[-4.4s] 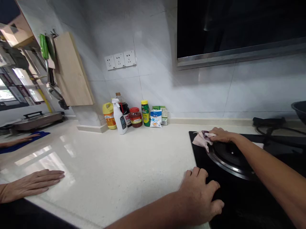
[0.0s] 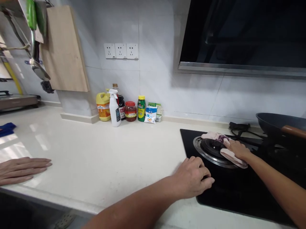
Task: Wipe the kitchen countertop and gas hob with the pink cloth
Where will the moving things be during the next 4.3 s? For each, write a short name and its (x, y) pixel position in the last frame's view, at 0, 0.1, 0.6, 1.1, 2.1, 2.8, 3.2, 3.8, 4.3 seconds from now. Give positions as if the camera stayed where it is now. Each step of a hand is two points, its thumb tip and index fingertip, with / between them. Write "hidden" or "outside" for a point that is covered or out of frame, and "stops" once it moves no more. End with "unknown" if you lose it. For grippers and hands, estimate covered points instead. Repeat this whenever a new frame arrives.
pink cloth with purple pattern: (225, 146) (225, 147) (229, 157) (234, 170) (216, 187) (228, 189) (223, 182) (215, 185) (208, 172)
left hand: (215, 182)/(211, 179) (214, 182)/(211, 179) (209, 176)/(209, 171) (202, 167)/(202, 166) (198, 156)/(198, 154) (197, 155)/(198, 154) (198, 155)/(199, 155) (198, 158)/(198, 153) (196, 158)/(196, 152)

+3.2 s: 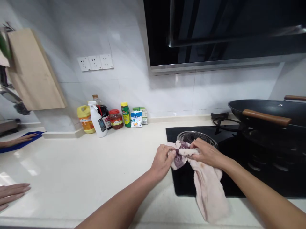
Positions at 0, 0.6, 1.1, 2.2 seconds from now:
pink cloth with purple pattern: (198, 173) (191, 177) (186, 166) (183, 175)
left hand: (174, 152)/(176, 152) (175, 155)/(176, 150) (175, 154)/(175, 150) (182, 168)/(178, 150)
right hand: (191, 157)/(193, 152) (191, 178)/(177, 160) (187, 158)/(189, 155) (183, 160)/(178, 161)

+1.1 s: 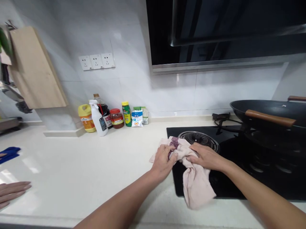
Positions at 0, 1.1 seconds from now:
pink cloth with purple pattern: (187, 167) (184, 175)
left hand: (176, 155)/(176, 150) (183, 168)/(179, 150)
right hand: (188, 159)/(190, 155) (184, 160)/(179, 161)

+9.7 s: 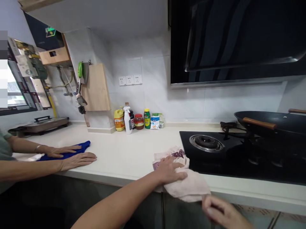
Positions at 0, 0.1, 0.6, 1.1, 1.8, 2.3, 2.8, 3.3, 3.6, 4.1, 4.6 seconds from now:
pink cloth with purple pattern: (181, 176) (180, 183) (205, 184) (228, 185) (180, 149) (187, 182) (160, 180) (119, 169) (157, 177) (207, 182) (160, 180)
left hand: (187, 176)/(184, 166) (188, 186)/(185, 174) (224, 205)/(217, 179) (244, 185)/(235, 175) (185, 147)/(181, 144) (193, 184)/(189, 173) (162, 179)/(160, 169) (122, 164)/(118, 162) (160, 182)/(158, 173) (224, 213)/(226, 192) (165, 199)/(164, 182)
right hand: (206, 199)/(211, 211) (213, 186)/(218, 197) (220, 169)/(222, 175) (237, 162)/(234, 166) (232, 163)/(231, 169) (225, 166)/(225, 172) (225, 169)/(224, 173) (228, 190)/(224, 177) (231, 195)/(227, 180) unknown

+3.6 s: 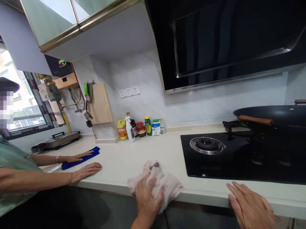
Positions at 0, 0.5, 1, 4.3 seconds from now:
pink cloth with purple pattern: (155, 183) (208, 187) (159, 187) (171, 175)
left hand: (159, 188)/(156, 179) (228, 221)/(228, 198) (164, 205)/(163, 189) (188, 185)/(183, 166)

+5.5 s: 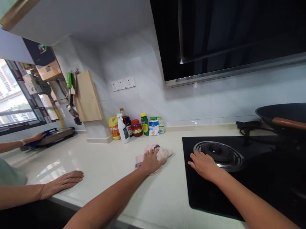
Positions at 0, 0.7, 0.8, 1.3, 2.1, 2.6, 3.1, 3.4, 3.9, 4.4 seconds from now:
pink cloth with purple pattern: (154, 156) (171, 161) (171, 169) (172, 186) (172, 151) (171, 154) (173, 187) (174, 176) (172, 153) (172, 152)
left hand: (166, 159)/(158, 149) (184, 165)/(179, 155) (184, 178)/(180, 166) (188, 204)/(184, 173) (185, 150)/(180, 143) (185, 154)/(181, 146) (190, 216)/(186, 185) (189, 188)/(185, 168) (185, 152)/(181, 144) (186, 153)/(181, 145)
right hand: (191, 161)/(193, 161) (192, 153)/(194, 157) (192, 153)/(195, 158) (189, 155)/(191, 161) (185, 159)/(185, 159) (190, 151)/(189, 154) (190, 154)/(190, 161) (189, 155)/(189, 162) (187, 155)/(185, 155) (191, 151)/(189, 153)

